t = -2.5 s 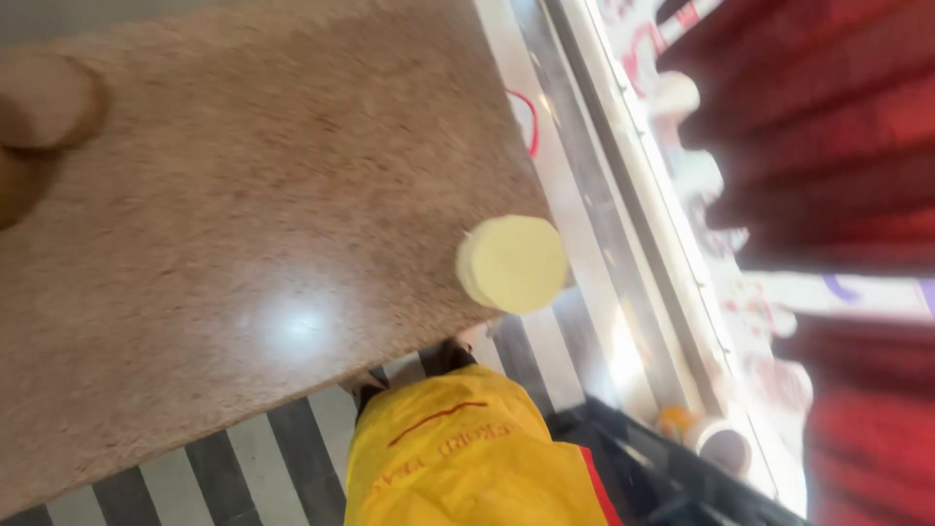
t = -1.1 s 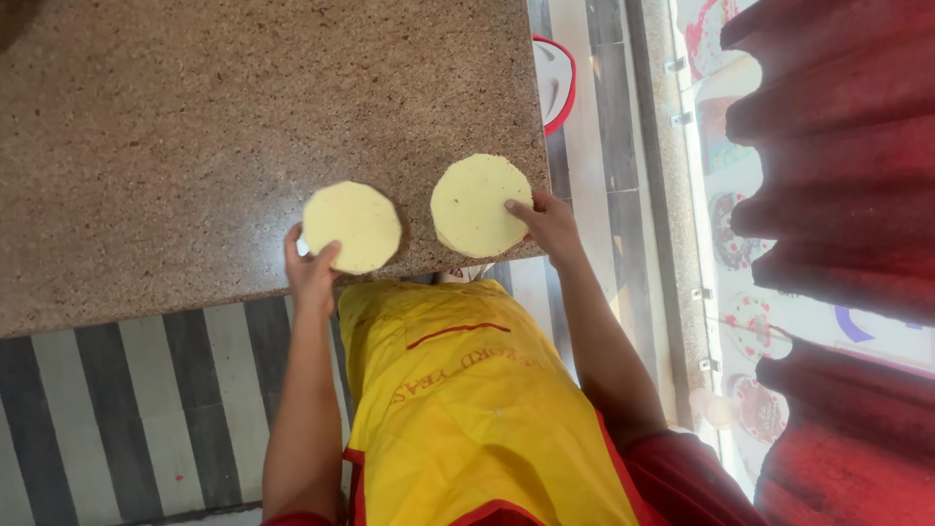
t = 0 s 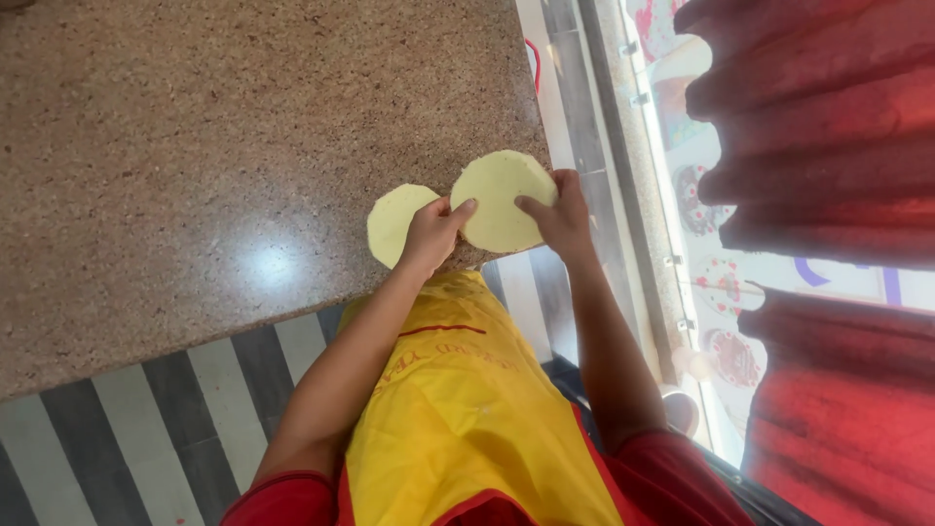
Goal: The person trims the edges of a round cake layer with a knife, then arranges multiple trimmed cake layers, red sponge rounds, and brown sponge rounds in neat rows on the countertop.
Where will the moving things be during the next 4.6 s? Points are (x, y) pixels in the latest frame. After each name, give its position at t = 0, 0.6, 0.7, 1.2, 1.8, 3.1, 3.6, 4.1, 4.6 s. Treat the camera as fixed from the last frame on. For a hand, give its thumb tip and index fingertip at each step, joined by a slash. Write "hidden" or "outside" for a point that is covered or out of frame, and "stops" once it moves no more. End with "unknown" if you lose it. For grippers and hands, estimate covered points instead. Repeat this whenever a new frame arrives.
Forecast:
trimmed pale yellow cake layer: (504, 200) (283, 255) (302, 266) (341, 241) (498, 207) (393, 228) (313, 258) (331, 254) (331, 254)
trimmed pale yellow cake layer: hidden hidden hidden hidden hidden hidden (498, 207) (493, 203) (430, 181)
left hand: (472, 201)/(472, 208) (279, 267)/(249, 241) (285, 266)/(265, 243) (311, 248)/(328, 230) (494, 199)/(463, 172) (362, 225)/(380, 208) (313, 268)/(263, 258) (471, 226)/(452, 202) (371, 190)/(375, 172)
right hand: (520, 198)/(548, 178) (526, 204)/(546, 194) (520, 211)/(533, 204) (520, 208)/(540, 189) (539, 204)/(537, 190) (440, 177)/(425, 166) (513, 212)/(526, 200) (506, 207)/(535, 187) (459, 177)/(463, 145)

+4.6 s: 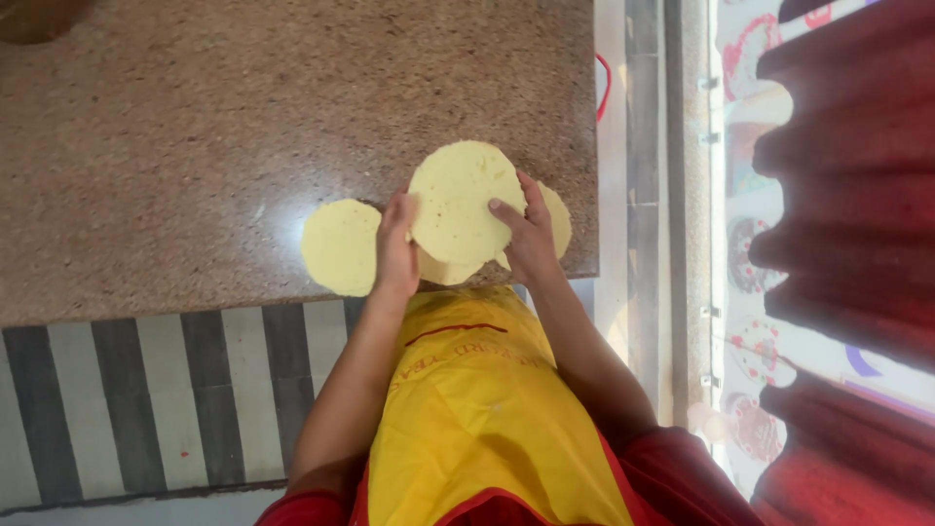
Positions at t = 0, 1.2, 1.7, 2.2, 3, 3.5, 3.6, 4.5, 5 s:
trimmed pale yellow cake layer: (447, 263) (447, 263) (447, 263) (481, 236) (484, 240) (465, 201) (465, 201) (465, 201) (475, 214)
trimmed pale yellow cake layer: (466, 202) (258, 249) (275, 247) stops
trimmed pale yellow cake layer: (548, 224) (530, 228) (564, 231) (561, 234) (558, 241) (564, 235) (567, 238) (556, 135) (559, 147)
left hand: (406, 202)/(415, 182) (265, 270)/(212, 249) (270, 266)/(223, 248) (470, 236)/(466, 187) (473, 240)/(466, 211) (534, 212)/(520, 184) (553, 232)/(538, 203) (543, 142)/(518, 118) (496, 192)/(482, 148)
right hand: (494, 204)/(506, 171) (548, 227)/(562, 219) (582, 230)/(601, 218) (573, 238)/(600, 210) (577, 246)/(592, 217) (582, 237)/(606, 212) (582, 239)/(606, 215) (607, 235)/(617, 224) (598, 250)/(601, 244)

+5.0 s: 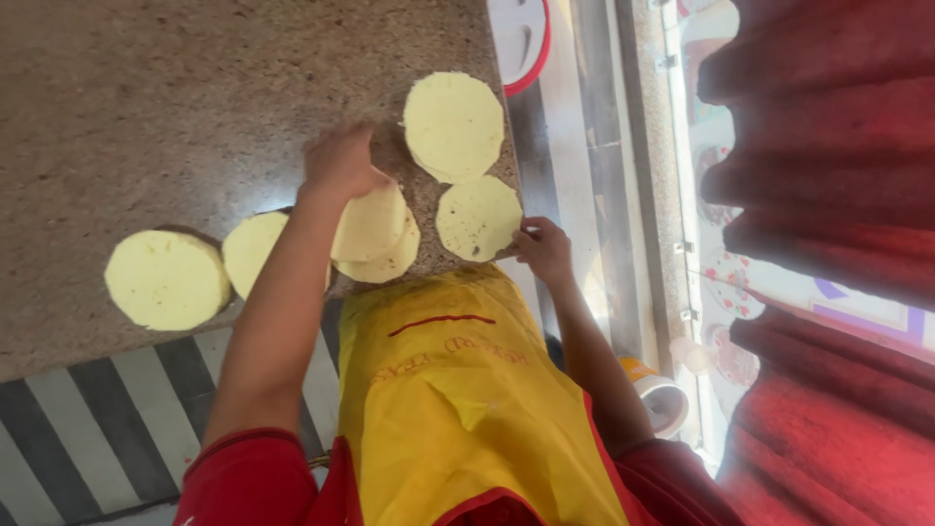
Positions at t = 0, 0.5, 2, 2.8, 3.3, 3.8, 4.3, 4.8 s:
trimmed pale yellow cake layer: (365, 219) (334, 155) (364, 143) stops
trimmed pale yellow cake layer: (263, 254) (263, 254) (279, 273) (262, 167) stops
trimmed pale yellow cake layer: (167, 279) (167, 279) (167, 279) (167, 279) (195, 283) (119, 196) (157, 190) (157, 184)
left hand: (390, 188)/(368, 139) (333, 151)/(315, 129) (278, 273)/(268, 227) (212, 181)/(177, 147) (184, 299)/(155, 288) (107, 212)/(72, 202) (148, 227)/(132, 206) (37, 419)/(45, 410)
right hand: (518, 230)/(523, 221) (515, 249)/(519, 241) (497, 252)/(517, 238) (269, 321)/(234, 288) (283, 312)/(265, 281) (284, 322)/(298, 291) (222, 332)/(194, 322) (138, 276)/(146, 270)

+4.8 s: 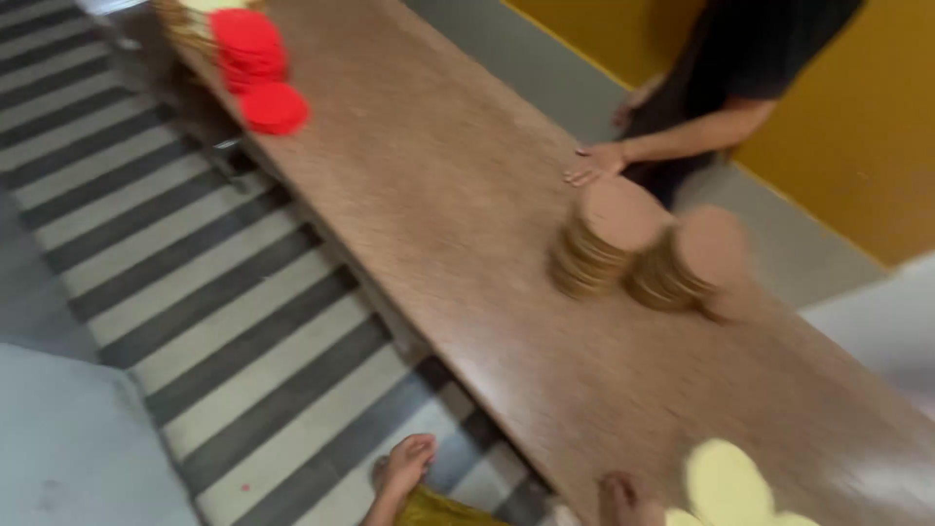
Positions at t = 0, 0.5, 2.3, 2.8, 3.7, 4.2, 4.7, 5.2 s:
trimmed pale yellow cake layer: hidden outside outside (238, 73) outside outside outside outside
left hand: (434, 439)/(435, 436) (249, 272)/(260, 274) unknown
right hand: (613, 479)/(610, 477) (469, 315)/(470, 317) outside/(180, 2) (314, 160)/(333, 166) outside outside outside outside

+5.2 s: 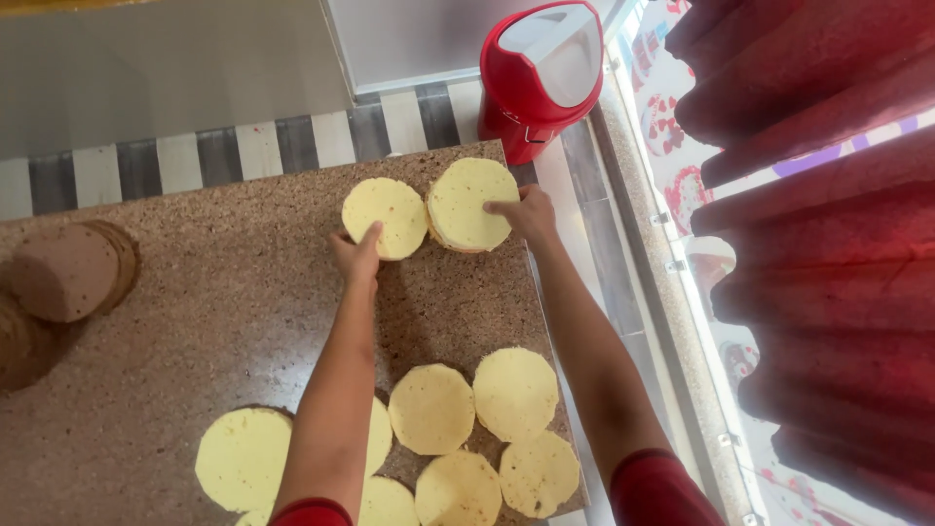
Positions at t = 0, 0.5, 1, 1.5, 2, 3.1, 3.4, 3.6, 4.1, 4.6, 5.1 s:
trimmed pale yellow cake layer: (384, 218) (349, 193) stops
trimmed pale yellow cake layer: (473, 202) (483, 191) (475, 200) (409, 208) (310, 233) (300, 207) stops
golden-edged yellow cake layer: hidden hidden hidden (464, 195) (464, 195) (403, 234) (305, 280) (315, 293) (408, 251) (209, 259) (220, 255)
golden-edged yellow cake layer: hidden hidden hidden hidden hidden (467, 180) (467, 180) (473, 183) (393, 198) (303, 214) (200, 232)
left hand: (377, 226)/(351, 230) (406, 245)/(406, 240) (447, 209)/(448, 223) (388, 226)/(367, 207) (303, 252)/(263, 247) (345, 255)/(358, 242) (302, 294)/(288, 273) (310, 309)/(298, 285) (390, 255)/(377, 239) (191, 268)/(177, 276) (215, 278)/(197, 280)
right hand: (485, 207)/(512, 200) (505, 186)/(502, 176) (491, 201)/(506, 200) (430, 210)/(455, 190) (494, 227)/(509, 235) (436, 239)/(443, 218) (484, 203)/(507, 193) (495, 183)/(520, 175) (461, 238)/(453, 223) (502, 211)/(513, 212) (494, 213)/(513, 211)

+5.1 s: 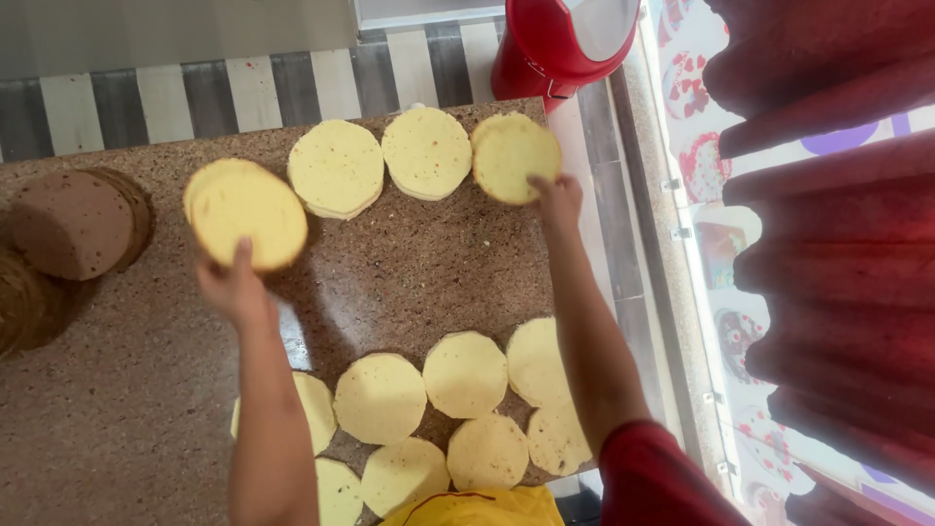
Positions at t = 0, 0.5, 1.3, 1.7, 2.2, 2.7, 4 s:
trimmed pale yellow cake layer: (427, 150) (427, 150) (414, 153) (426, 187) (449, 253) (448, 240) (448, 240)
trimmed pale yellow cake layer: (336, 167) (336, 167) (333, 165) (347, 185) (360, 262) stops
golden-edged yellow cake layer: (250, 219) (260, 277) stops
golden-edged yellow cake layer: (517, 161) (526, 236) stops
left hand: (244, 244)/(222, 245) (242, 289)/(208, 297) (335, 189)/(296, 186) (347, 219)/(317, 208) (359, 285)/(313, 277) (308, 318)/(290, 319) outside
right hand: (532, 181)/(550, 179) (531, 228)/(551, 216) (440, 163)/(454, 167) (446, 205)/(465, 188) (473, 281)/(484, 267) (521, 288)/(532, 280) outside/(26, 299)

